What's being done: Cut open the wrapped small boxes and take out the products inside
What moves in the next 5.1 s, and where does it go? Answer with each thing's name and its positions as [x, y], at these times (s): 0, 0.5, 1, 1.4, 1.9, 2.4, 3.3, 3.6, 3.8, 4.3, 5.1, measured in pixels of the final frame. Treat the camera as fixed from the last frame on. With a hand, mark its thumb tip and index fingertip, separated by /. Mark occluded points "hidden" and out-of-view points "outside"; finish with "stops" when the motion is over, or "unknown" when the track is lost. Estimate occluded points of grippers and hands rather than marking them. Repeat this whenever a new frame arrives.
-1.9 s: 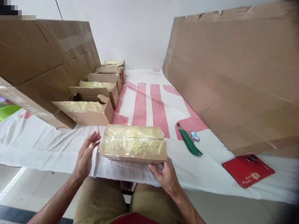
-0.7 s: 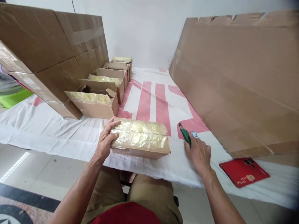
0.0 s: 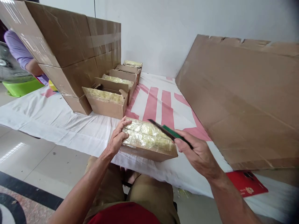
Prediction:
small cardboard box with yellow tape: [149, 141] [142, 140] [144, 141] [148, 141] [149, 141] [153, 143] [151, 149] [148, 148] [149, 143] [147, 140] [152, 135]
green utility knife: [171, 133] [144, 131] [144, 132] [164, 136] [203, 142] [182, 147] [199, 161] stops
purple tissue pack: hidden hidden hidden hidden hidden hidden [144, 139] [144, 139] [144, 139] [144, 139] [143, 133]
left hand: [127, 136]/[131, 123] [127, 136]/[131, 121] [126, 136]/[131, 121] [125, 136]/[130, 122] [125, 135]/[129, 122] [123, 138]/[120, 129] [127, 148]/[119, 148] [126, 147]/[119, 148] [126, 147]/[119, 148] [129, 145]/[123, 135] [133, 146]/[127, 135]
right hand: [175, 137]/[168, 131] [147, 133]/[143, 131] [150, 133]/[153, 135] [169, 136]/[170, 139] [211, 139]/[202, 139] [187, 152]/[184, 146] [180, 175]/[177, 167] [167, 153]/[158, 143] [158, 138]/[157, 122] [158, 132]/[154, 122] [148, 139]/[145, 130]

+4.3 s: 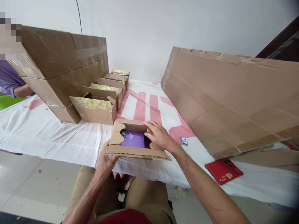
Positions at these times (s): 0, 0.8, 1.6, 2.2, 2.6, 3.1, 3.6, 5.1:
small cardboard box with yellow tape: [136, 141] [142, 136] [142, 136] [144, 133] stops
purple tissue pack: [133, 139] [133, 134] [134, 134] [149, 125] [116, 133] [73, 110] [71, 133] [89, 122]
left hand: [119, 148]/[114, 139] [125, 149]/[118, 138] [127, 149]/[123, 143] [106, 146]/[100, 136] [97, 137]/[96, 116] [20, 128]/[41, 107] [63, 145]/[65, 131] [117, 152]/[112, 137]
right hand: [147, 132]/[142, 124] [138, 140]/[135, 132] [138, 131]/[137, 134] [163, 111]/[164, 120] [129, 129]/[124, 130] [98, 138]/[94, 108] [87, 154]/[81, 139] [156, 172]/[150, 172]

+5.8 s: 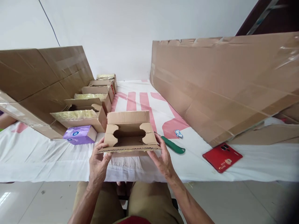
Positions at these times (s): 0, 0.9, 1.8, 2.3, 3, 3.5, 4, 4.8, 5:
small cardboard box with yellow tape: [129, 136] [129, 136] [97, 144] [58, 150] [68, 145] [72, 134] [78, 124] [81, 121] [83, 119]
left hand: [110, 149]/[107, 146] [117, 153]/[112, 144] [77, 166]/[76, 154] [47, 168]/[42, 166] [73, 165]/[67, 165] [79, 147]/[72, 151] [84, 137]/[78, 139] [88, 133]/[84, 135] [90, 131]/[86, 131]
right hand: [148, 149]/[154, 133] [152, 145]/[152, 133] [127, 160]/[122, 147] [88, 166]/[88, 146] [97, 159]/[98, 143] [98, 148]/[99, 134] [100, 136]/[101, 124] [101, 131]/[103, 120] [102, 128]/[103, 118]

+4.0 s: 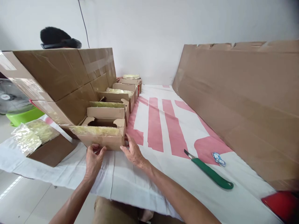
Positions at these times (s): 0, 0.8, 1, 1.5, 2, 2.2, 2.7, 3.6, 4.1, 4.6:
small cardboard box with yellow tape: [101, 131] [104, 126] [105, 124] [103, 126] stops
green utility knife: [210, 172] [210, 172] [210, 172] [210, 172] [210, 172] [210, 172] [210, 172] [204, 164] [162, 156] [143, 153]
small cardboard box with yellow tape: [43, 142] [43, 142] [43, 142] [43, 142] [42, 143] [50, 160] [138, 166] [155, 167] [155, 170] [154, 170]
left hand: [105, 146]/[98, 146] [109, 141]/[104, 141] [111, 138]/[106, 137] [20, 154]/[18, 151] [12, 141]/[13, 142] [13, 160]/[17, 162] [112, 169]/[109, 161] [128, 162]/[130, 150] [127, 166]/[131, 148] [127, 166]/[131, 147]
right hand: [121, 147]/[123, 132] [122, 140]/[124, 127] [123, 137]/[124, 125] [108, 156]/[104, 152] [61, 149]/[68, 132] [77, 159]/[82, 140] [170, 164]/[161, 147] [211, 171]/[203, 162] [166, 160]/[159, 156] [148, 157]/[151, 156]

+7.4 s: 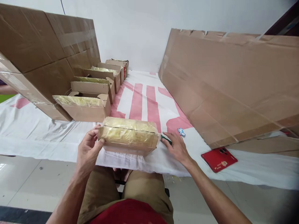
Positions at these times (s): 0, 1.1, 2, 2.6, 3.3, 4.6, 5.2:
small cardboard box with yellow tape: [128, 136] [128, 139] [133, 131] [130, 124] [133, 112] stops
pack of wet wipes: hidden [128, 136] [126, 130] [166, 110] [148, 143] [126, 54] [115, 55]
left hand: [104, 137]/[101, 133] [104, 146]/[102, 147] [119, 143]/[113, 133] [121, 134]/[114, 125] [128, 159]/[116, 121] unknown
right hand: [163, 138]/[160, 134] [138, 126]/[135, 120] [126, 138]/[122, 127] [171, 112]/[174, 89] [152, 149]/[146, 125] [144, 98]/[206, 16] [147, 83]/[181, 16]

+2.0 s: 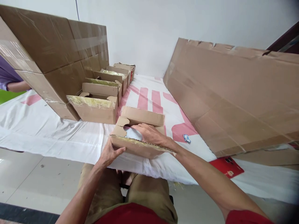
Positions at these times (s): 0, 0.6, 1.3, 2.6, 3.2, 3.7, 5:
small cardboard box with yellow tape: [141, 135] [139, 128] [143, 116] stops
pack of wet wipes: [134, 134] [182, 117] [163, 149] [171, 70] [157, 69] [100, 133] [92, 124]
left hand: [127, 146]/[120, 136] [129, 137]/[122, 128] [141, 163]/[128, 124] [139, 91]/[108, 39] [122, 77]/[105, 39] [86, 135]/[86, 124] [106, 135]/[102, 125]
right hand: [134, 142]/[130, 130] [188, 120]/[191, 98] [166, 155]/[160, 130] [175, 108]/[244, 43] [181, 94]/[218, 40] [115, 140]/[116, 123] [161, 136]/[162, 130]

